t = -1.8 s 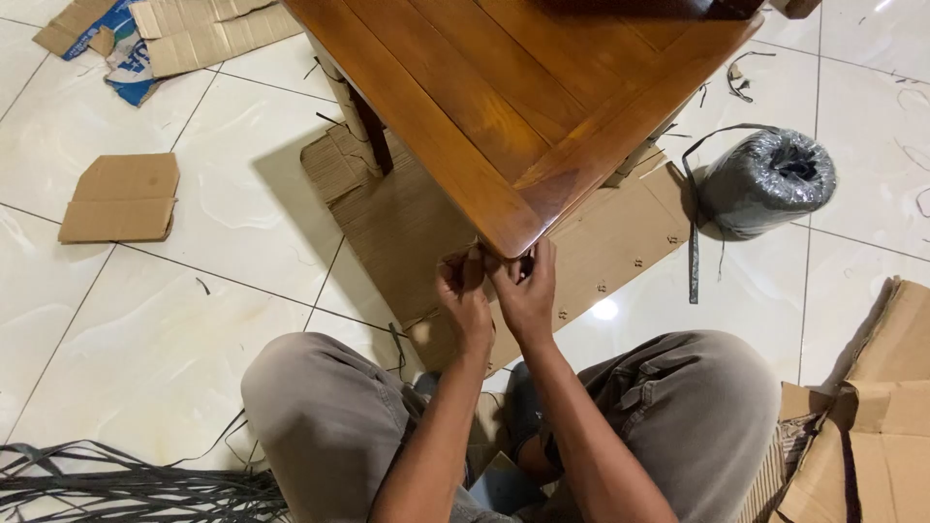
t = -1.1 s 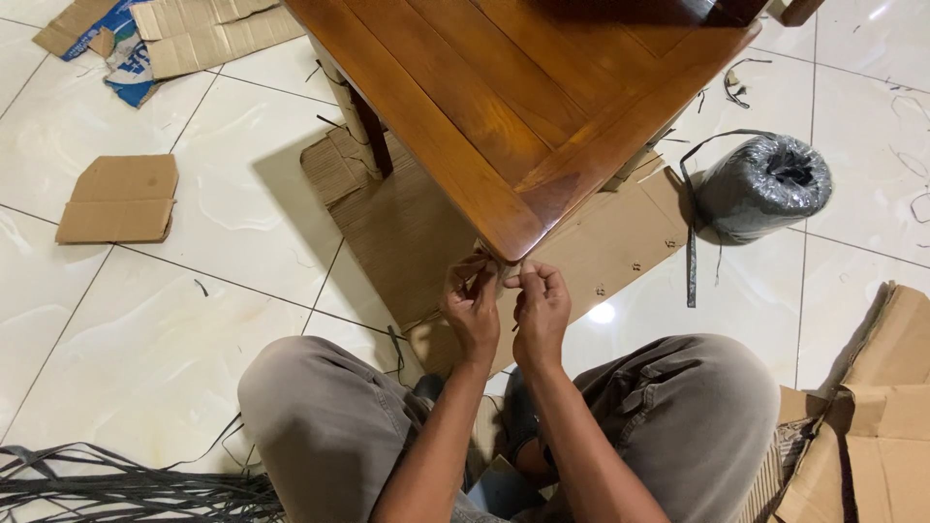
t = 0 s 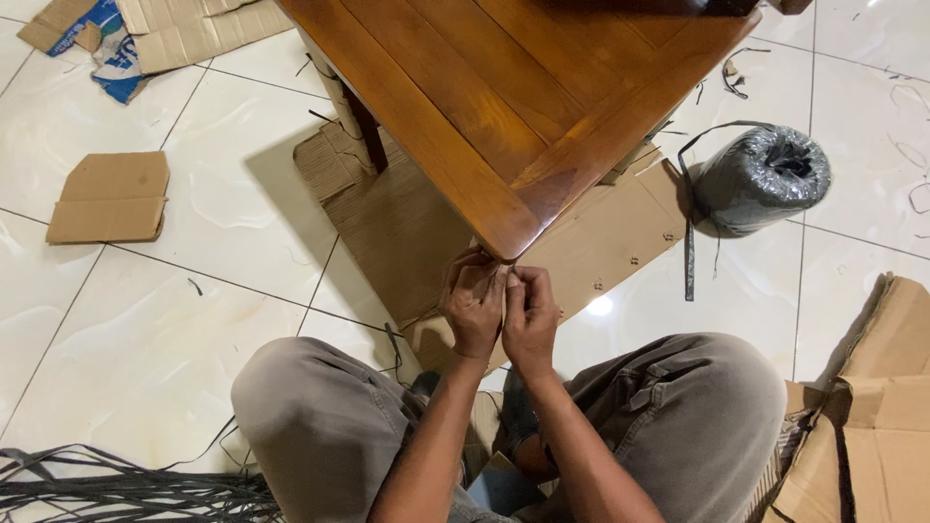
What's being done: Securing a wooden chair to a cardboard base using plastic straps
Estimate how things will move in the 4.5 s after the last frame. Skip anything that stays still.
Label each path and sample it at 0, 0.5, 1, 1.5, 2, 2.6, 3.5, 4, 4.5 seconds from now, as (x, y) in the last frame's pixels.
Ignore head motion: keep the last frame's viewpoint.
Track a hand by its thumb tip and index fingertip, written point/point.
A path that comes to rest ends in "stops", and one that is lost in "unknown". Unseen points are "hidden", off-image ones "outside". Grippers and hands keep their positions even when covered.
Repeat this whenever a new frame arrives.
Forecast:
short black plastic strap: (504, 273) (503, 279) (497, 289) (491, 282) (486, 283) (492, 277) (489, 271) stops
left hand: (505, 263)/(496, 264) (505, 278)/(499, 274) (499, 283)/(495, 284) (488, 290)/(489, 283) (487, 289)/(474, 312) (490, 281)/(488, 277) (474, 272)/(480, 272) (477, 276)/(484, 281) (481, 270)/(487, 265)
right hand: (516, 276)/(507, 274) (500, 292)/(495, 292) (489, 303)/(485, 309) (496, 272)/(497, 283) (491, 278)/(491, 286) (498, 290)/(496, 292) (499, 280)/(494, 279) (499, 277)/(502, 278) (499, 280)/(495, 276)

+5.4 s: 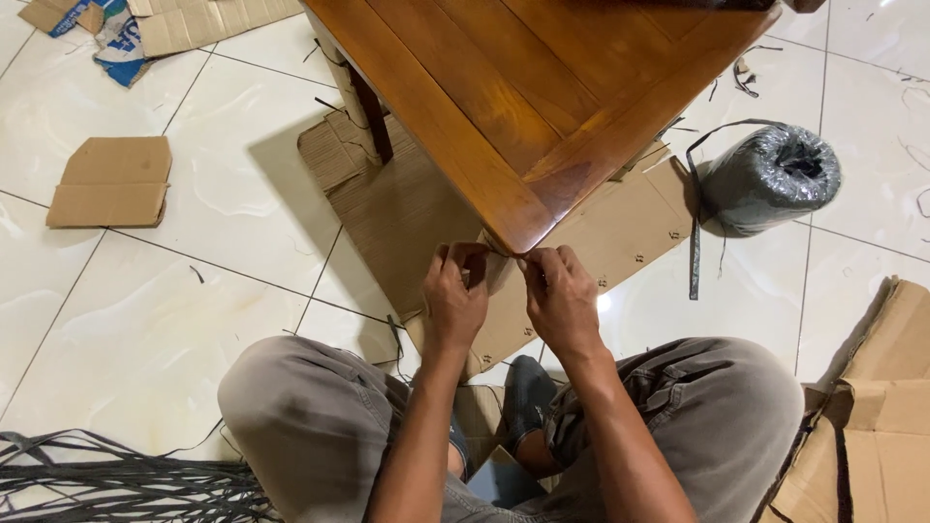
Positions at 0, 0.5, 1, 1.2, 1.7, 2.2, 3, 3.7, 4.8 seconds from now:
left hand: (488, 257)/(483, 254) (496, 284)/(492, 282) (485, 253)/(482, 249) (485, 266)/(482, 262) (494, 284)/(484, 282) (499, 276)/(492, 284) (507, 270)/(500, 264) (500, 273)/(506, 273) (489, 277)/(480, 283)
right hand: (524, 261)/(528, 264) (530, 258)/(535, 263) (523, 273)/(526, 277) (522, 275)/(521, 279) (509, 271)/(503, 264) (513, 272)/(507, 266) (517, 263)/(522, 263) (507, 276)/(508, 264) (506, 275)/(507, 269)

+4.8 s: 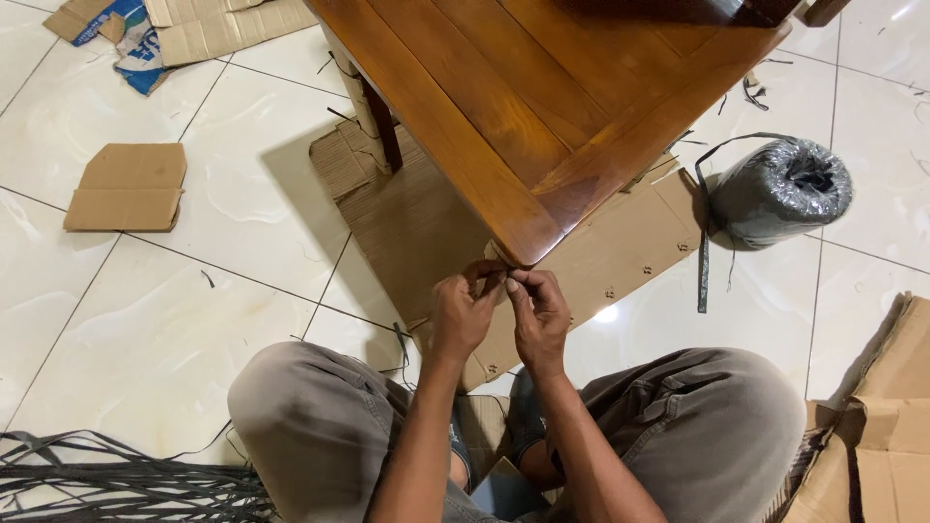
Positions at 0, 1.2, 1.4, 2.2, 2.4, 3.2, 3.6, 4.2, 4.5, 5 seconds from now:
short black plastic strap: (507, 273) (512, 283) (513, 282) (512, 277) (509, 277) (495, 252) stops
left hand: (493, 284)/(483, 290) (515, 283)/(510, 281) (509, 281)/(513, 288) (506, 288)/(501, 288) (502, 276)/(497, 273) (477, 296)/(473, 296) (438, 330)/(436, 330) (382, 368)/(386, 369) (383, 385)/(383, 380) (373, 398)/(374, 395)
right hand: (510, 283)/(510, 277) (516, 300)/(518, 294) (513, 300)/(515, 298) (510, 299)/(509, 303) (509, 303)/(508, 308) (492, 313)/(492, 316) (449, 336)/(449, 339) (388, 366)/(388, 364) (405, 370)/(398, 357) (388, 370)/(380, 362)

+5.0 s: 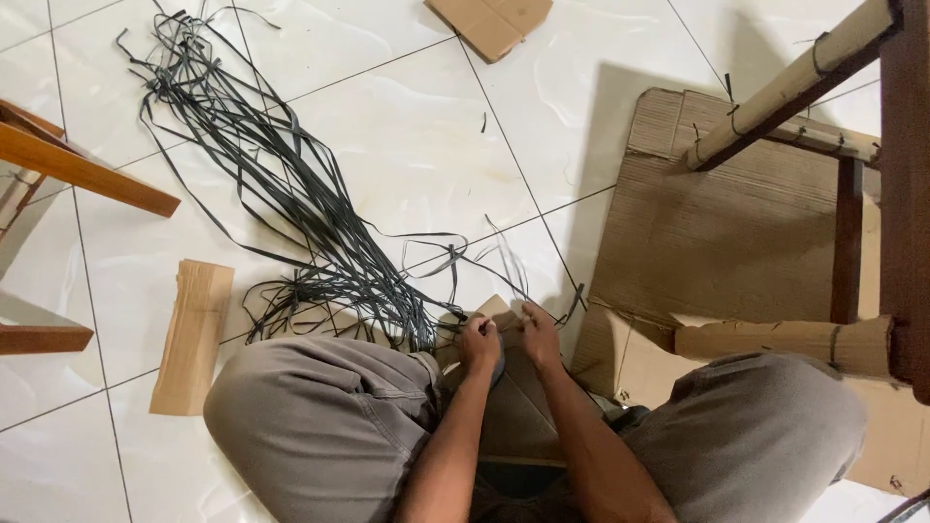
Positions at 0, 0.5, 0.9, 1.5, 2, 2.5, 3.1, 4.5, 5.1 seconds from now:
thin black plastic strap: (509, 269) (509, 286) (507, 287) (518, 275) (550, 287) (550, 295) (562, 291) (663, 415) (727, 373)
knotted black plastic strap: (453, 256) (453, 256) (453, 256) (478, 205) (473, 211) (490, 217) (541, 312) stops
left hand: (492, 324)/(491, 321) (506, 283)/(512, 294) (497, 267)/(491, 269) (483, 210)/(482, 212) (481, 213)/(481, 216) (498, 221)/(499, 219) (495, 277)/(483, 278) (696, 359)/(660, 325) (708, 347)/(684, 331)
right hand: (526, 318)/(522, 306) (512, 296)/(519, 285) (510, 301)/(515, 298) (536, 297)/(537, 293) (577, 294)/(577, 305) (560, 308)/(562, 318) (578, 299)/(575, 312) (687, 419)/(680, 421) (719, 381)/(710, 379)

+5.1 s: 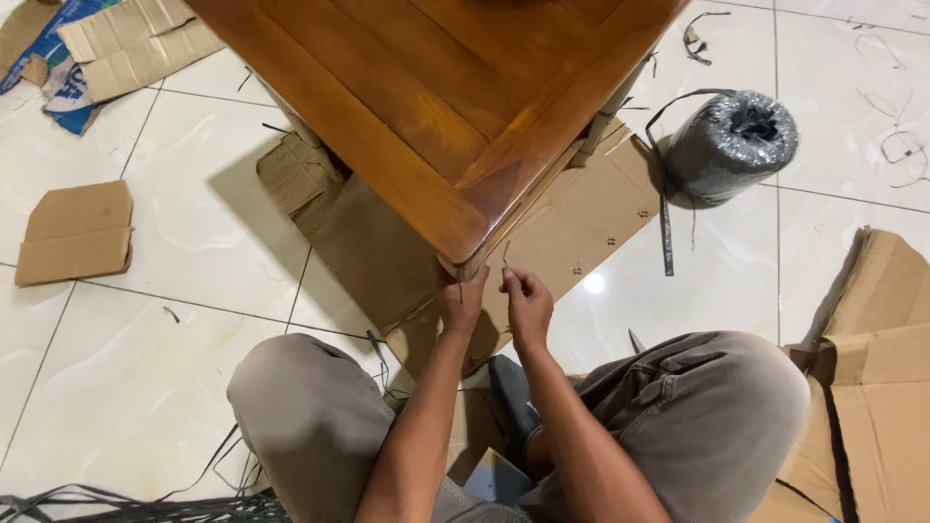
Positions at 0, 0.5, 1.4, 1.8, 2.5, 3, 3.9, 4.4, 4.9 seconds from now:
thin black plastic strap: (506, 261) (492, 253) (475, 262) (478, 284) (472, 292) (471, 287) stops
left hand: (490, 253)/(472, 258) (458, 275)/(454, 224) (434, 267)/(434, 276) (465, 282)/(472, 283) (472, 297)/(471, 297) (472, 300)/(466, 298) (460, 293)/(458, 291) stops
right hand: (505, 274)/(502, 277) (485, 248)/(488, 250) (500, 261)/(501, 271) (486, 288)/(481, 292) (465, 311)/(462, 320) (488, 310)/(484, 290) (468, 292)/(473, 298) (475, 304)/(470, 296) (478, 304)/(467, 294)

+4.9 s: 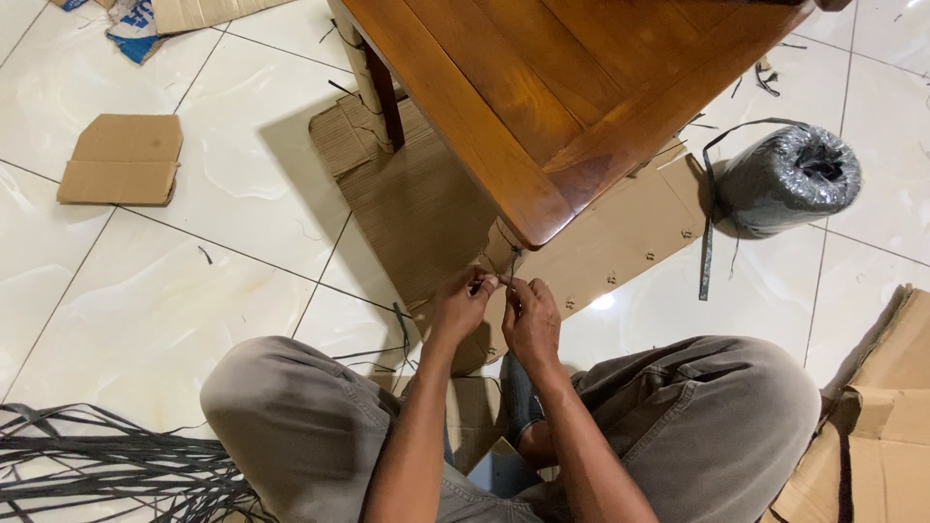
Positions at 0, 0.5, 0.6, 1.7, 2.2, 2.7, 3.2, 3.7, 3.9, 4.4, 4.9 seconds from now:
left hand: (493, 284)/(490, 282) (489, 272)/(493, 278) (478, 273)/(492, 279) (491, 280)/(492, 278) (502, 279)/(497, 280) (490, 282)/(492, 283) (491, 278)/(491, 283) (479, 265)/(483, 265) (478, 269)/(480, 262) stops
right hand: (512, 297)/(503, 286) (507, 287)/(505, 288) (508, 286)/(504, 287) (506, 289)/(508, 289) (506, 290)/(508, 290) (506, 292)/(507, 289) (508, 291)/(508, 286) (516, 280)/(518, 277) stops

